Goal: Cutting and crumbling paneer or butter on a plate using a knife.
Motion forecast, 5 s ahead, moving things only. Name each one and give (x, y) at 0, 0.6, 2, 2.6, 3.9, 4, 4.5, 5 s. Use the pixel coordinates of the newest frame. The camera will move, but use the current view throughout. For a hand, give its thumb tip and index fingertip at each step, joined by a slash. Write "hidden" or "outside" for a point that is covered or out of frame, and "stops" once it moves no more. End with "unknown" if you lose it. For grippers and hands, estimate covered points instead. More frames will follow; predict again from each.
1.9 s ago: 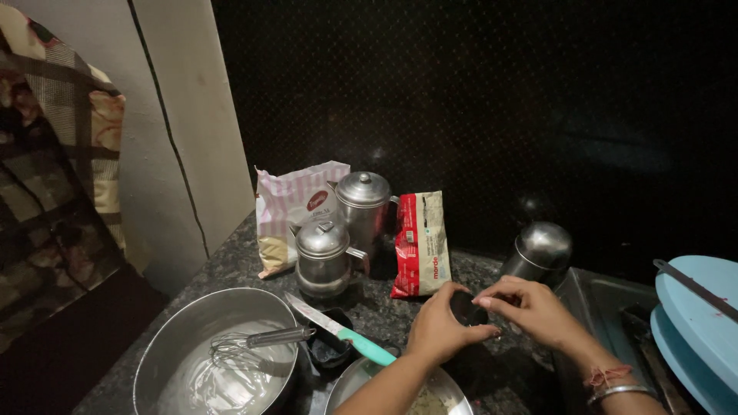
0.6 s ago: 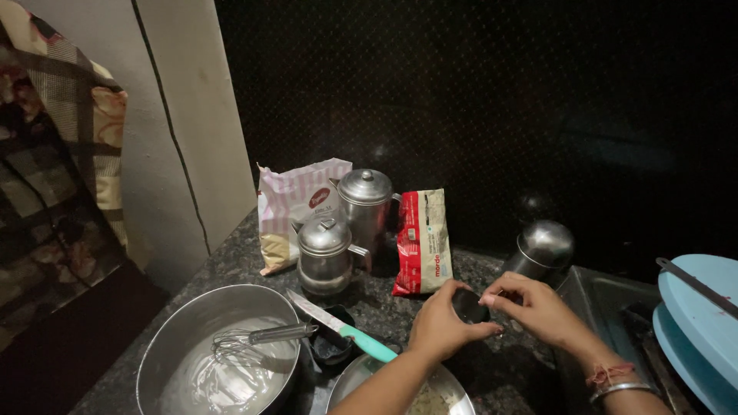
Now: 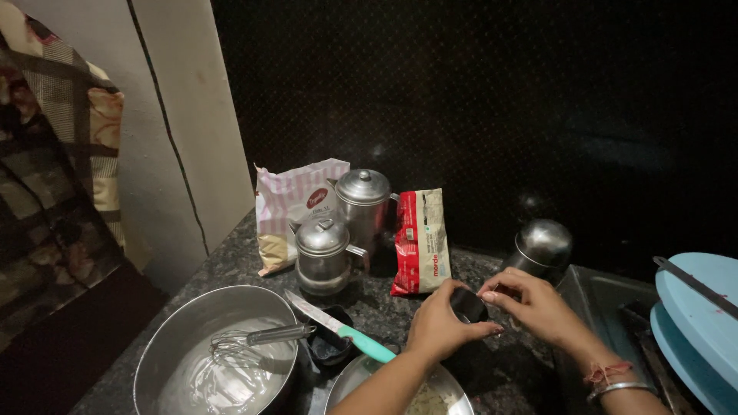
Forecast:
steel spoon: (475, 304) (476, 307) (500, 290) (491, 286) (493, 293) stops
left hand: (498, 332)/(462, 294) (499, 332)/(464, 296) (500, 335)/(462, 294) (499, 331)/(462, 290) (471, 292)/(464, 274) (454, 293)/(459, 283) (480, 293)/(481, 302) (468, 309)/(483, 317)
right hand: (485, 296)/(481, 295) (481, 294)/(484, 298) (549, 257)/(532, 268) (527, 253)/(514, 262) (512, 263)/(516, 265) (521, 267)/(521, 264) (485, 286)/(486, 267) (486, 313)/(484, 295)

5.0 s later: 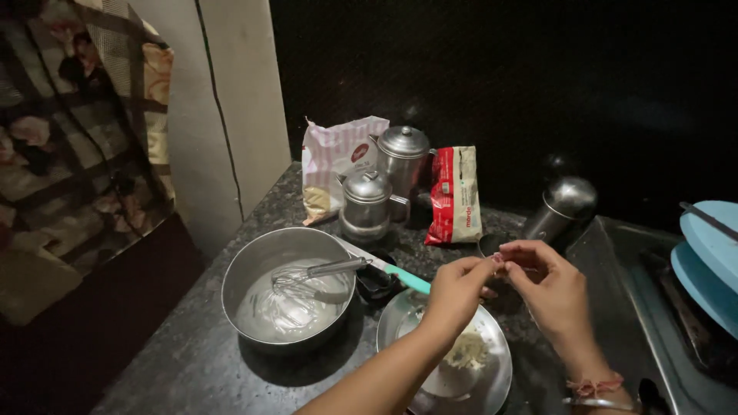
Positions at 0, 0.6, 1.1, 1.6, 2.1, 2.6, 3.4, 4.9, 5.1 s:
steel plate with crumbled paneer: (445, 355) (445, 355) (445, 355) (439, 353) (451, 352) (485, 348) (443, 314) (207, 320) (273, 303)
left hand: (493, 258)/(504, 267) (528, 305)/(512, 305) (437, 278)/(426, 278) (430, 285)/(411, 281) (429, 289)/(411, 284) (440, 284)/(417, 266) (348, 248)/(365, 225) (63, 228)/(152, 197) (37, 219)/(141, 189)
right hand: (508, 262)/(506, 247) (504, 281)/(503, 279) (492, 322)/(495, 315) (494, 333)/(505, 332) (505, 341)/(505, 343) (552, 337)/(549, 338) (541, 279)/(517, 261) unknown

